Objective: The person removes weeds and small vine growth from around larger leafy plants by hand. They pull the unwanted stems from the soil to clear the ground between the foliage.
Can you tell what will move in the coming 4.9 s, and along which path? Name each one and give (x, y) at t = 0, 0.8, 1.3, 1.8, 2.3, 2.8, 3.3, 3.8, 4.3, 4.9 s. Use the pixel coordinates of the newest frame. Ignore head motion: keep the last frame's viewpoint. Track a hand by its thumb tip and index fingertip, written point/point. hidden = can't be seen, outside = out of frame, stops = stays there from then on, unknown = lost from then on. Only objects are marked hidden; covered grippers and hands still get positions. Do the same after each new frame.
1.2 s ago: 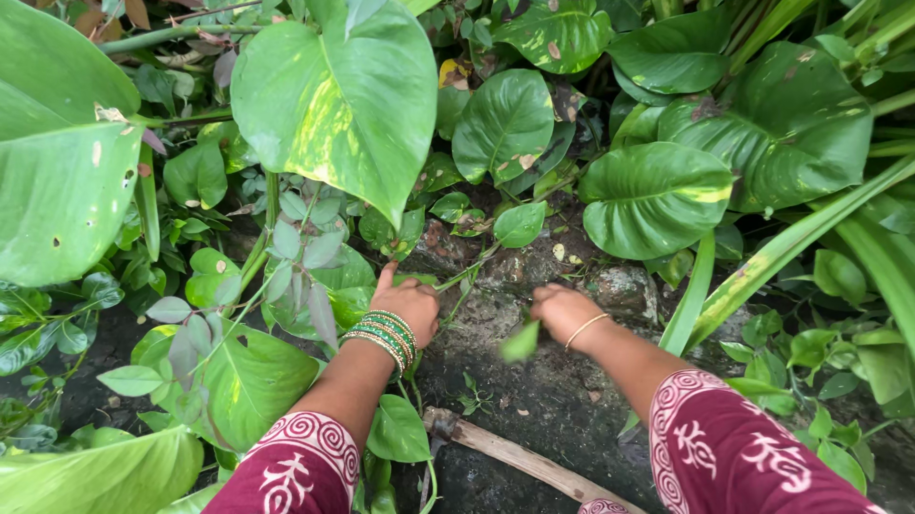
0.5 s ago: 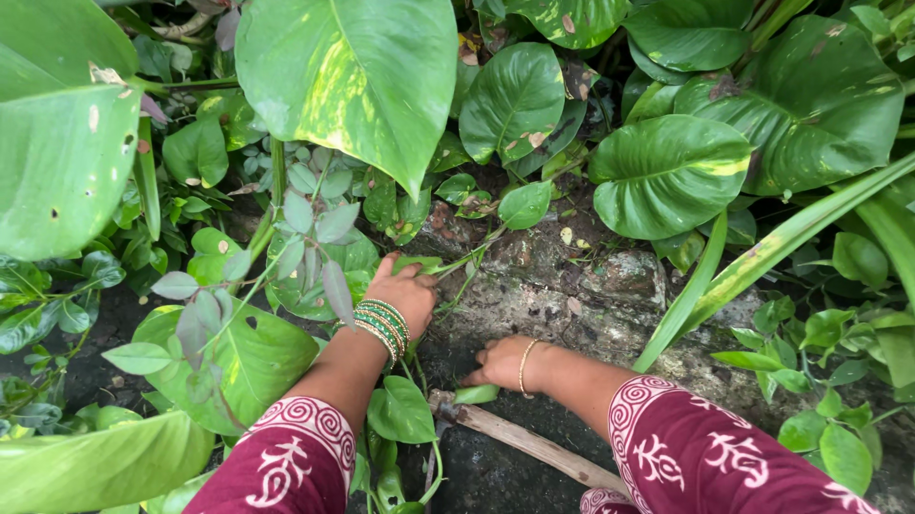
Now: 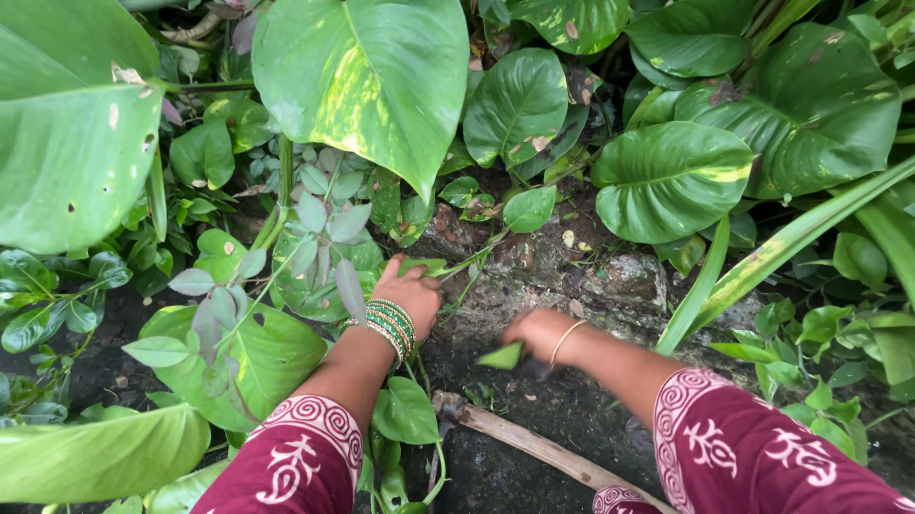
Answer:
small green leaf with dried leaf scraps: (502, 357) (505, 323) (554, 144) hidden outside outside hidden hidden hidden hidden
left hand: (426, 315)/(429, 305) (443, 318)/(441, 300) (513, 239)/(505, 147) unknown
right hand: (526, 351)/(505, 345) (525, 329)/(516, 323) (567, 174)/(546, 154) unknown

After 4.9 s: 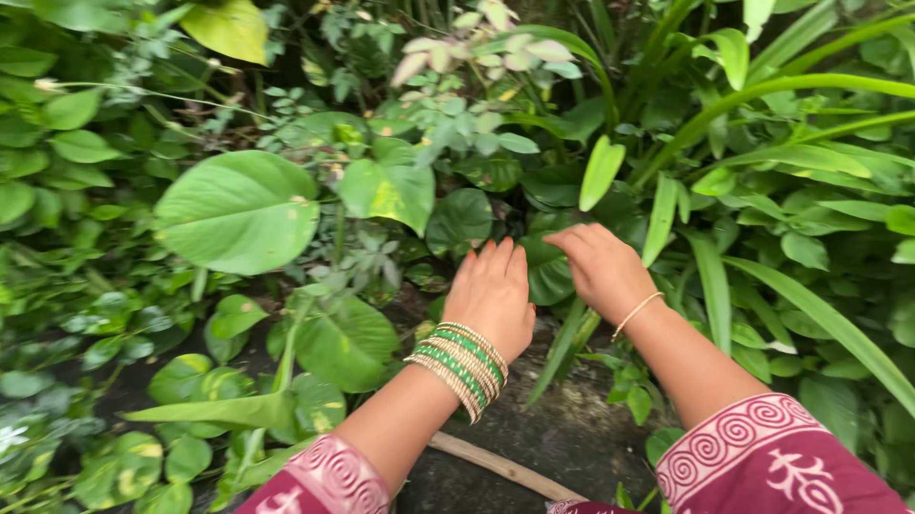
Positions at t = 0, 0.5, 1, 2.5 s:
long strap-shaped green leaves: (569, 340) (569, 340) (649, 277) (697, 305)
left hand: (525, 305)/(514, 248) (540, 297)/(541, 265) (526, 306)/(531, 276) (496, 325)/(506, 298)
right hand: (572, 260)/(552, 239) (598, 299)/(584, 275) (612, 325)/(608, 322) (676, 336)/(671, 333)

